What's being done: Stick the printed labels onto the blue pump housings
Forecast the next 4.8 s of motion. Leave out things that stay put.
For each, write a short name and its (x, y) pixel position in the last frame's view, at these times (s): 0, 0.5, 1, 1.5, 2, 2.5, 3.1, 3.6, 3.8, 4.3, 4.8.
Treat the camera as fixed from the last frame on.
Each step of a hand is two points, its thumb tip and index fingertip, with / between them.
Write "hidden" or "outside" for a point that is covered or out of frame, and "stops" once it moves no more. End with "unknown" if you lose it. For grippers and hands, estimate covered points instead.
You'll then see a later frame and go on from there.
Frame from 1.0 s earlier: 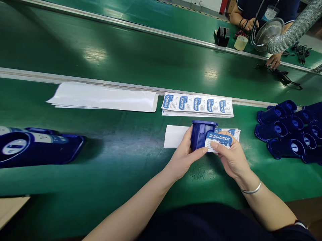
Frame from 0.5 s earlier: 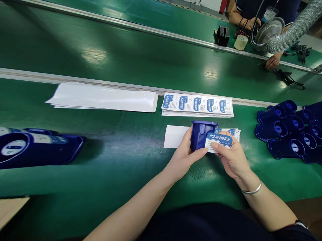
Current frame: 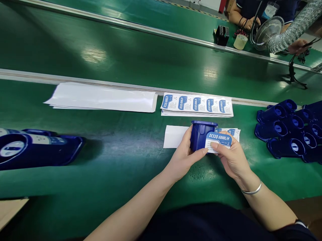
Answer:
blue pump housing: (202, 135) (202, 136) (199, 140) (202, 136) (198, 139) (199, 145) (193, 138) (201, 143) (201, 146) stops
blue and white printed label: (218, 142) (218, 142) (212, 148) (218, 141) (210, 142) (210, 149) (206, 139) (208, 146) (207, 150) (204, 153) (202, 152)
left hand: (209, 148)/(201, 124) (209, 146)/(205, 127) (202, 135)/(201, 129) (212, 152)/(202, 125) (198, 136)/(198, 128) (202, 141)/(200, 131) (198, 139)/(194, 126) (202, 145)/(199, 132) (201, 152)/(200, 137) (198, 156)/(198, 135) (196, 146)/(203, 140)
right hand: (212, 143)/(216, 137) (212, 142)/(216, 138) (208, 147)/(211, 145) (220, 138)/(217, 137) (207, 158)/(215, 122) (199, 161)/(210, 126) (227, 142)/(219, 126) (222, 140)/(228, 153) (218, 142)/(226, 155) (216, 142)/(217, 152) (224, 133)/(216, 128)

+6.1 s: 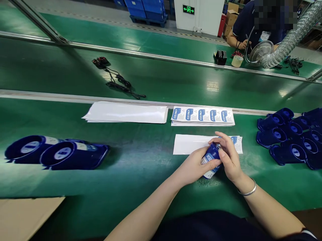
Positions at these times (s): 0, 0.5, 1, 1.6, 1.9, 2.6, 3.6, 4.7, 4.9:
blue pump housing: (212, 161) (214, 161) (214, 160) (217, 160) (215, 158) (220, 157) (224, 155) (214, 157) (215, 157)
blue and white printed label: (210, 165) (212, 165) (213, 163) (216, 164) (213, 161) (219, 160) (222, 158) (211, 159) (212, 158)
left hand: (221, 159)/(222, 150) (216, 149)/(220, 151) (220, 154)/(222, 149) (222, 159)/(223, 144) (224, 163)/(222, 145) (219, 154)/(220, 145) (216, 151)/(219, 143) (211, 145)/(215, 146) (216, 150)/(219, 151)
right hand: (220, 150)/(216, 134) (227, 151)/(220, 135) (226, 148)/(222, 131) (230, 147)/(231, 128) (227, 146)/(228, 127) (233, 143)/(233, 126) (237, 140)/(234, 124) (219, 145)/(213, 133) (219, 140)/(215, 133)

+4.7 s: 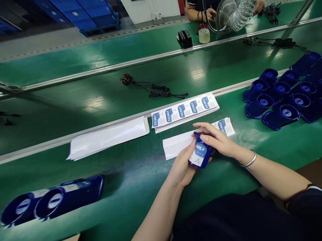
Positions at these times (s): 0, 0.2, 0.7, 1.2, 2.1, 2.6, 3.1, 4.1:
left hand: (195, 140)/(202, 138) (201, 143)/(207, 141) (211, 155)/(203, 137) (193, 140)/(197, 137) (194, 140)/(198, 138) (211, 151)/(201, 141) (202, 146)/(199, 143) (211, 160)/(201, 147)
right hand: (200, 138)/(193, 127) (200, 132)/(197, 125) (202, 130)/(203, 120) (199, 138)/(199, 123) (200, 141)/(197, 124) (198, 144)/(195, 128) (197, 142)/(193, 131) (196, 149)/(194, 132)

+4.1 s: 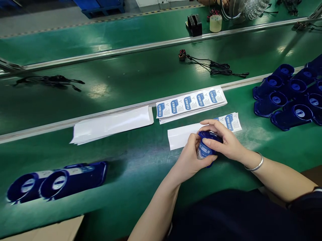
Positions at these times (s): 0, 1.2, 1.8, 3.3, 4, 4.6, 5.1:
blue pump housing: (208, 147) (212, 145) (213, 139) (91, 173) (82, 175) stops
blue and white printed label: (206, 150) (209, 147) (210, 141) (94, 164) (84, 165) stops
blue pump housing: (292, 117) (292, 117) (292, 117) (292, 117) (292, 117) (292, 111) (282, 116)
blue and white printed label: hidden hidden hidden hidden (216, 128) (311, 87) (313, 99)
left hand: (216, 155)/(206, 141) (218, 162)/(213, 133) (216, 150)/(209, 127) (102, 169)/(65, 166) (214, 140)/(208, 120) (213, 134)/(202, 117) unknown
right hand: (203, 143)/(201, 125) (209, 130)/(209, 115) (215, 121)/(213, 113) (211, 128)/(205, 125) (215, 124)/(216, 123) (280, 108)/(314, 91) (256, 126)/(294, 103)

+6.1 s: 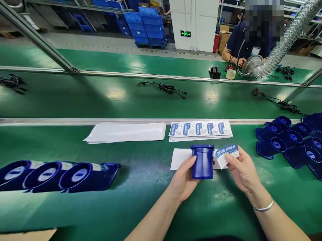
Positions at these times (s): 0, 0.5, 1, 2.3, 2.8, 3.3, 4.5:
blue and white printed label: (227, 157) (228, 161) (222, 168) (218, 164) stops
left hand: (196, 155)/(205, 153) (201, 157)/(200, 144) (205, 159)/(196, 141) (204, 160)/(196, 144) (204, 160)/(195, 144) (204, 161)/(196, 144) (210, 165)/(196, 143)
right hand: (226, 156)/(227, 153) (222, 164)/(229, 162) (215, 169)/(222, 168) (212, 167)/(218, 165) stops

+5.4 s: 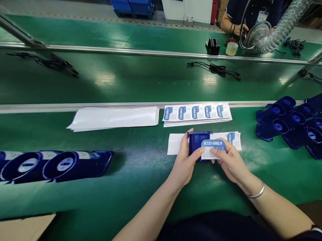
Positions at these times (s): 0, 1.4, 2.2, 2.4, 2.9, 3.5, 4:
blue pump housing: (199, 145) (205, 154) (208, 156) (213, 159) (217, 158) (214, 154) (214, 160)
blue and white printed label: (213, 149) (208, 160) (206, 159) (210, 163) (215, 162) (212, 157) (212, 164)
left hand: (204, 145)/(193, 130) (199, 157)/(200, 148) (199, 145)/(217, 151) (206, 148)/(222, 155) (212, 155)/(219, 151) (213, 156)/(212, 141) (209, 150)/(213, 148)
right hand: (211, 149)/(212, 148) (218, 149)/(229, 163) (231, 139)/(218, 130) (226, 143)/(211, 136) (226, 141)/(224, 127) (224, 141)/(224, 126) (223, 153)/(226, 129)

